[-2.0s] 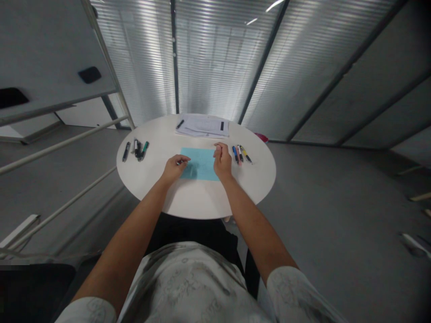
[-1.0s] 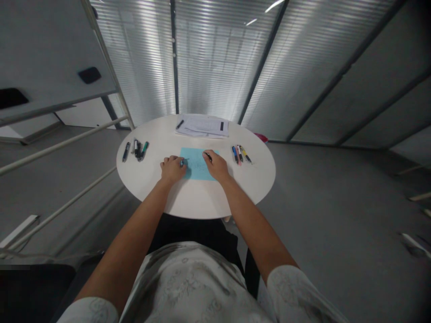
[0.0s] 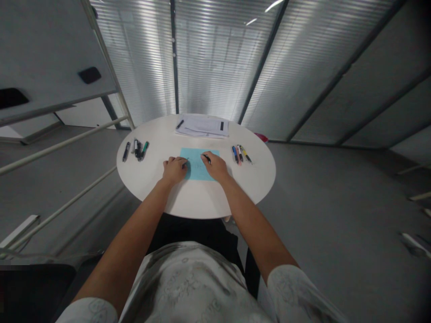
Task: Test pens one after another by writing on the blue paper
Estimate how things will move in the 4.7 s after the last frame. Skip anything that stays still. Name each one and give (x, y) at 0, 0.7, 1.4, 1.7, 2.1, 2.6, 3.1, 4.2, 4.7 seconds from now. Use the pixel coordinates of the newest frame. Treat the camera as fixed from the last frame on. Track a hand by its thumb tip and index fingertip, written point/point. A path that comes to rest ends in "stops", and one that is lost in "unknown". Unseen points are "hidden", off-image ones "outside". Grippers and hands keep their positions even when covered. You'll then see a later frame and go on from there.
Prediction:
right hand: (202, 157)/(201, 156) (202, 158)/(201, 157) (201, 159)/(200, 158) (201, 159)/(200, 158) (201, 159)/(200, 158) (201, 160)/(200, 159) (200, 160)/(200, 159) (197, 164)/(192, 161) (196, 164)/(191, 162)

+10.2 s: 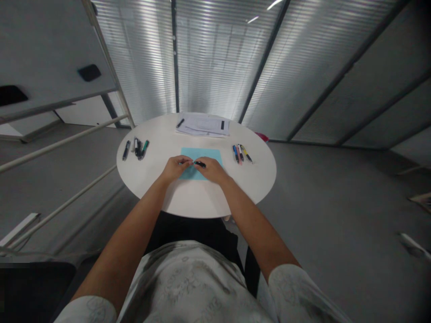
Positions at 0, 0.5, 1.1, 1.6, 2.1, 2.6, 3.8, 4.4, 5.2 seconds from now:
small clear and black pen cap: (184, 162) (184, 161) (184, 164) (184, 164) (177, 162) (171, 160) hidden hidden (182, 160)

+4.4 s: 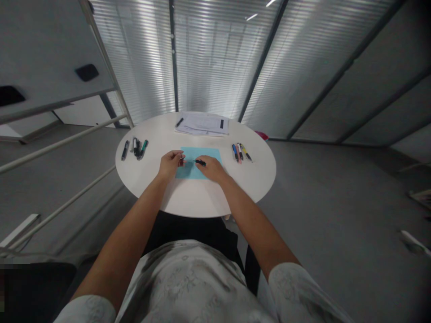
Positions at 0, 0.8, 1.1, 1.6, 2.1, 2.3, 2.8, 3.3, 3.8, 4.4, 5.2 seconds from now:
left hand: (182, 154)/(183, 152) (189, 161)/(189, 156) (190, 161)/(189, 157) (193, 163)/(191, 159) (194, 164)/(192, 162) (193, 163)/(192, 163) (194, 165)/(193, 163) (195, 166)/(194, 164) (193, 163)/(191, 163) (193, 162)/(191, 160) (190, 160)/(189, 157)

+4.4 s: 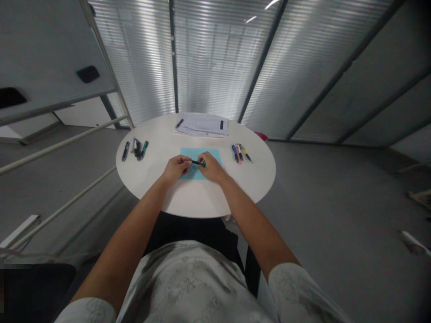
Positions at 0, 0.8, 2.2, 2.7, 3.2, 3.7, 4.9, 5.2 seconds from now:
left hand: (194, 163)/(191, 161) (191, 161)/(189, 158) (189, 157)/(186, 158) (190, 160)/(189, 158) (189, 160)/(188, 157) (188, 159)/(188, 155) (187, 157)/(186, 156) (187, 156)/(185, 156)

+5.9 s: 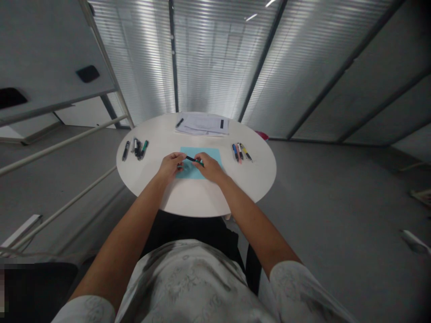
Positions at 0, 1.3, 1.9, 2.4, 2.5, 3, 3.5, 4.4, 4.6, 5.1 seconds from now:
green pen with black grip: (195, 161) (196, 160) (195, 161) (197, 156) (201, 153) (211, 152) (216, 155) stops
right hand: (194, 163)/(194, 161) (195, 161)/(193, 161) (195, 161)/(193, 163) (205, 154)/(206, 151) (214, 147)/(213, 146) (228, 141)/(214, 151) (235, 139)/(222, 152) unknown

